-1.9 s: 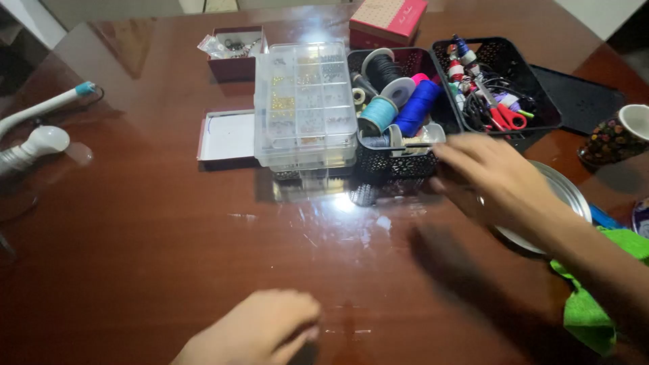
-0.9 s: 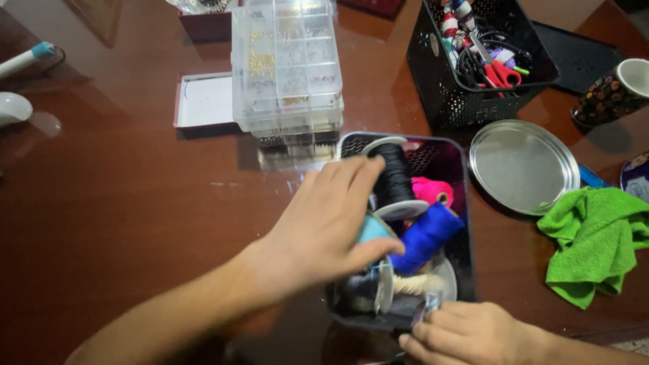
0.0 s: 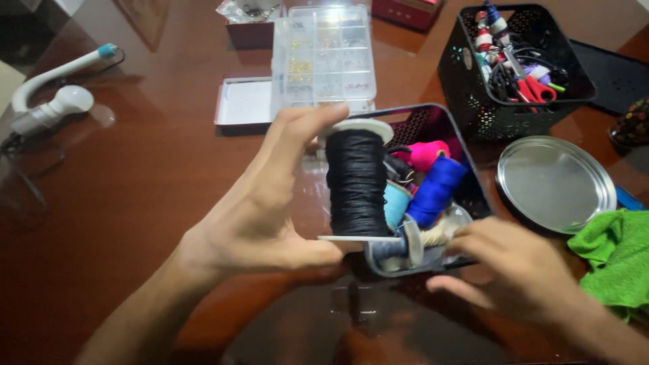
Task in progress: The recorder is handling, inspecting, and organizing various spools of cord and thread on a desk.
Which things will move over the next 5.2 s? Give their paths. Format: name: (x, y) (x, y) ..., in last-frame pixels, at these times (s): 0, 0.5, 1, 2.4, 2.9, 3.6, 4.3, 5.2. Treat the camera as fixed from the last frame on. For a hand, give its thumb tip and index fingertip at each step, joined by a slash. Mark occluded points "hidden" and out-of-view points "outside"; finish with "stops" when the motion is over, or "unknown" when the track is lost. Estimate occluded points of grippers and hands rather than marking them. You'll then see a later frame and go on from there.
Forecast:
black plastic basket of thread spools: (414, 191) (394, 225) stops
white spool of black cord: (357, 185) (281, 266) (245, 320) (223, 329) (215, 328) (214, 320) (222, 304) (221, 331)
royal blue thread spool: (436, 191) (419, 225) stops
left hand: (337, 245)/(340, 111) (264, 329)/(262, 195) outside/(256, 230) (233, 303)/(251, 261) (234, 298)/(257, 279) outside/(257, 271) (211, 268)/(248, 263) (241, 281)/(243, 279)
right hand: (441, 282)/(443, 248) (336, 278)/(334, 286) (304, 315)/(289, 291) (273, 312)/(277, 302) (283, 319)/(286, 313) (291, 314)/(286, 297) (283, 313)/(288, 309) (288, 317)/(278, 304)

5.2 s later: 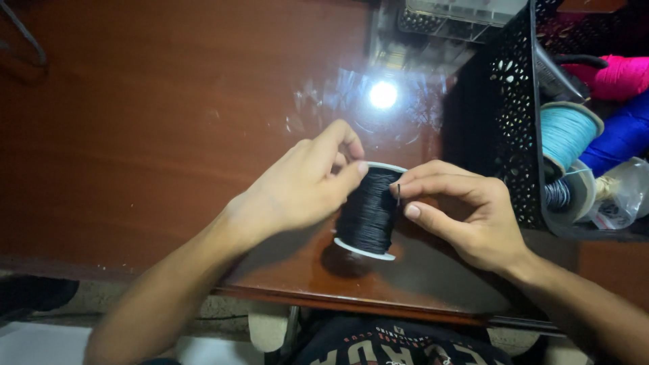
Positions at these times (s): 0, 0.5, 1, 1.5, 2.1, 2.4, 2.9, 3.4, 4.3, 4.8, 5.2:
white spool of black cord: (369, 210) (376, 214) (371, 207) (370, 204) (369, 206) (375, 203) (375, 202) (374, 192) (389, 195) stops
left hand: (364, 159)/(353, 159) (368, 201)/(375, 189) (372, 194)/(375, 180) (375, 196)/(377, 180) (374, 191)/(374, 177) (375, 186)/(378, 174) (374, 196)/(394, 176) (367, 191)/(376, 174) (376, 173)/(379, 166) (377, 180)/(388, 143) (385, 181)/(391, 143)
right hand: (412, 212)/(400, 195) (405, 202)/(399, 185) (400, 191)/(398, 179) (397, 185)/(395, 173) (390, 203)/(386, 186) (392, 196)/(389, 189) (394, 188)/(387, 192) (402, 180)/(394, 158) (391, 190)/(397, 163) (397, 177)/(397, 155) (402, 174)/(404, 161)

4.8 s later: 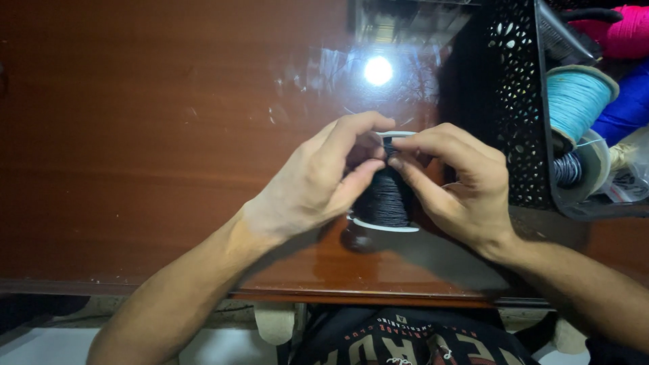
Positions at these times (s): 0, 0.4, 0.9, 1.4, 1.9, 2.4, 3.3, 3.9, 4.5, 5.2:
white spool of black cord: (386, 182) (390, 182) (388, 190) (388, 185) (388, 180) (392, 192) (391, 188) (416, 192) (391, 132) (351, 74)
royal blue thread spool: (627, 101) (627, 101) (627, 101) (627, 101) (627, 101) (627, 101) (627, 101) (627, 101) (627, 101) outside
left hand: (376, 167)/(385, 126) (384, 168)/(388, 125) (390, 175)/(385, 149) (381, 175)/(388, 158) (387, 173)/(415, 156) (384, 189)/(389, 170) (357, 204)/(373, 182) (384, 224)/(375, 159) (379, 190)/(378, 77) outside
right hand: (398, 162)/(396, 138) (403, 158)/(404, 143) (406, 164)/(405, 155) (407, 170)/(409, 162) (406, 167)/(403, 168) (402, 175)/(400, 175) (388, 214)/(404, 152) (424, 276)/(451, 172) outside outside

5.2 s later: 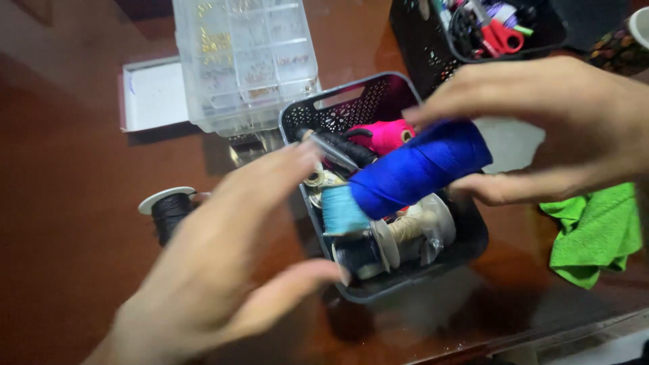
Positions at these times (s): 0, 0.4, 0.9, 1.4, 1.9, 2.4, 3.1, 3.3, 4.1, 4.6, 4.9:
royal blue thread spool: (421, 168) (360, 109) (270, 52) (163, 36) (240, 153) (106, 270) (248, 328) (258, 339) (271, 333) (266, 335) (272, 332)
left hand: (326, 262)/(302, 152) (346, 185)/(365, 63) (208, 122)/outside (146, 138)/outside (205, 214)/(192, 118) outside outside/(223, 319) (229, 361)/(226, 332) outside/(234, 348) outside/(241, 342) (247, 363)/(243, 328)
right hand: (472, 192)/(414, 136) (421, 133)/(383, 57) (326, 183)/(305, 181) (345, 114)/(329, 107) (384, 157)/(356, 137) (229, 277)/(211, 271) (272, 354)/(256, 344) (270, 347)/(260, 334) (278, 324)/(270, 317) (278, 343)/(266, 334) (283, 333)/(270, 321)

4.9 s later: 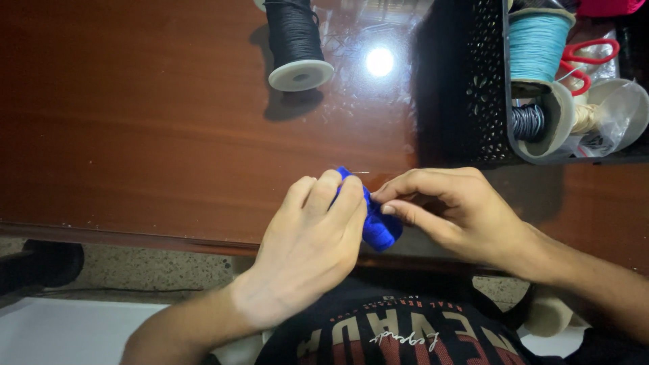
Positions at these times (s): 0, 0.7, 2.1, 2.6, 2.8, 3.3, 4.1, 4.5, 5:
royal blue thread spool: (365, 210) (364, 214) (354, 213) (353, 213) (353, 215) (351, 216) (357, 212) (351, 211) (352, 211)
left hand: (351, 226)/(358, 189) (352, 238)/(352, 202) (347, 233)/(341, 211) (348, 225)/(342, 209) (350, 219)/(344, 208) (347, 212)/(343, 202) (360, 223)/(371, 199) (350, 227)/(363, 201) (352, 234)/(352, 193)
right hand: (393, 210)/(379, 195) (388, 212)/(377, 198) (379, 210)/(372, 198) (367, 213)/(360, 199) (369, 219)/(357, 205) (368, 223)/(360, 207) (371, 210)/(361, 213) (374, 227)/(358, 213) (381, 219)/(364, 198)

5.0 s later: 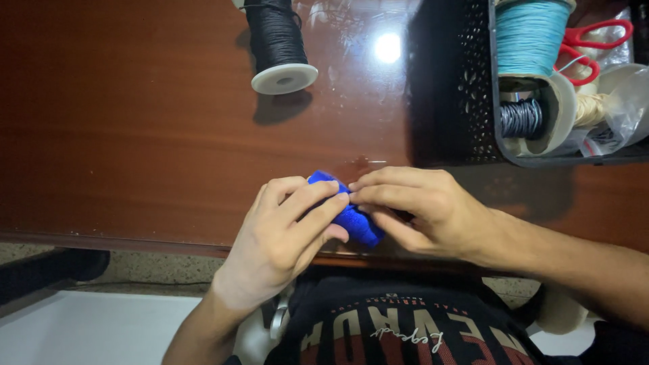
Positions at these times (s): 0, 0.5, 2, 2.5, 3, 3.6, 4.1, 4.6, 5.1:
royal blue thread spool: (346, 210) (350, 215) (346, 233) (344, 234) (348, 235) (345, 235) (346, 226) (348, 225) (353, 231)
left hand: (345, 233)/(344, 192) (343, 239)/(340, 200) (347, 226)/(353, 222) (346, 224)/(356, 217) (346, 229)/(351, 220) (341, 228)/(346, 216) (350, 254)/(360, 208) (350, 262)/(360, 211) (346, 260)/(348, 223)
right hand: (376, 217)/(358, 197) (381, 212)/(373, 197) (381, 224)/(376, 208) (380, 225)/(375, 204) (374, 231)/(362, 216) (378, 224)/(381, 224) (386, 215)/(393, 215) (387, 204)/(394, 201) (373, 213)/(375, 208)

